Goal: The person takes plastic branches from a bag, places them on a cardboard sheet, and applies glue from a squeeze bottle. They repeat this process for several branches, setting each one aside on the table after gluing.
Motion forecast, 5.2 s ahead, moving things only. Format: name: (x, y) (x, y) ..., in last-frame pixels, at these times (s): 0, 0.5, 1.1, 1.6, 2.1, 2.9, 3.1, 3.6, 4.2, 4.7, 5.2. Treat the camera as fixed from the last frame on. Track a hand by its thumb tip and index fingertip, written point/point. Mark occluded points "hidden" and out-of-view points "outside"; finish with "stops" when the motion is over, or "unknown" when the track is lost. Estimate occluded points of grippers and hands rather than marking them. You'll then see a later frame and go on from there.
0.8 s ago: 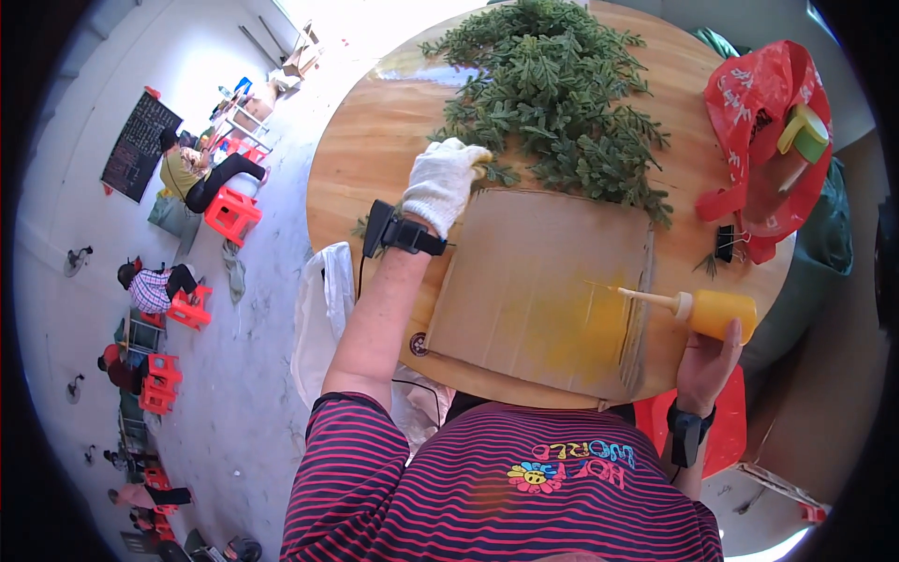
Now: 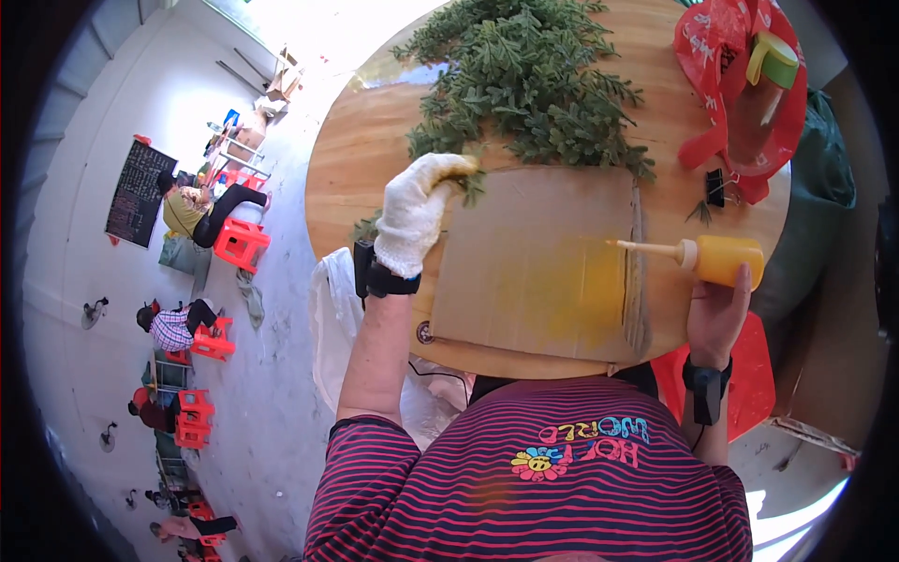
yellow glue squeeze bottle: (722, 260) (727, 259) (726, 259) (725, 255) (706, 245) (697, 241) (702, 241) (719, 243) (715, 236) (714, 246) (726, 253)
small green plastic branch: (471, 184) (553, 231) (567, 243) (568, 240) (564, 243) (565, 245) (568, 243) stops
left hand: (451, 181)/(458, 156) (518, 245)/(531, 218) (535, 263)/(552, 230) (546, 249)/(539, 228) (552, 260)/(545, 231) stops
right hand: (745, 267)/(735, 245) (754, 265)/(741, 244) (754, 266)/(742, 244) (752, 259)/(739, 240) (727, 245)/(720, 224) (710, 236)/(722, 209) (716, 235)/(728, 210) (735, 239)/(736, 218) (732, 233)/(735, 208) (729, 240)/(730, 223) (742, 248)/(742, 235)

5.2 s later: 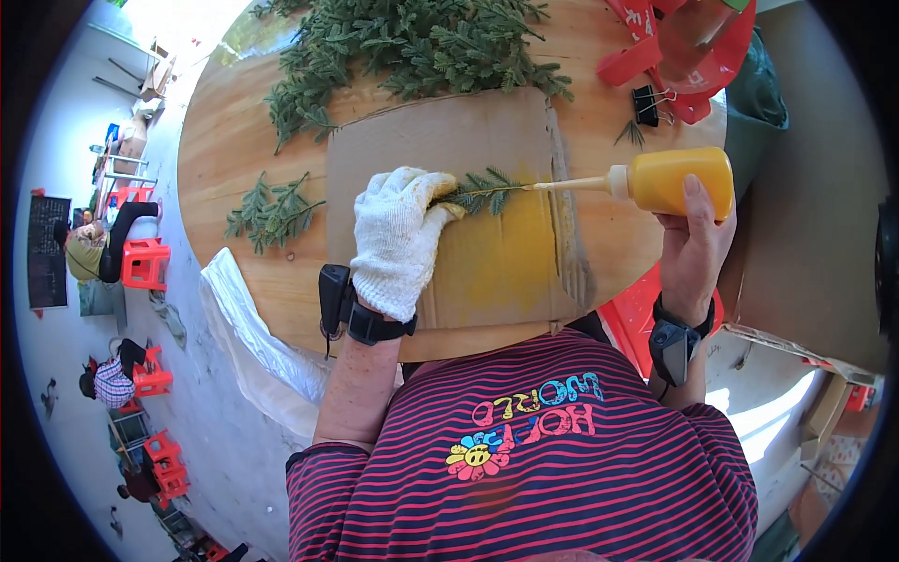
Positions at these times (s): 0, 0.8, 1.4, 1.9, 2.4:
yellow glue squeeze bottle: (674, 183) (692, 189) (665, 183) stops
small green plastic branch: (482, 191) (481, 190) (326, 197) (283, 212) (294, 203)
left hand: (454, 211)/(448, 187) (446, 207)/(442, 185) (305, 220)/(296, 206) (251, 186)/(248, 171) (294, 234)/(273, 180)
right hand: (696, 178)/(691, 161) (715, 188)/(708, 173) (692, 188)/(675, 167) stops

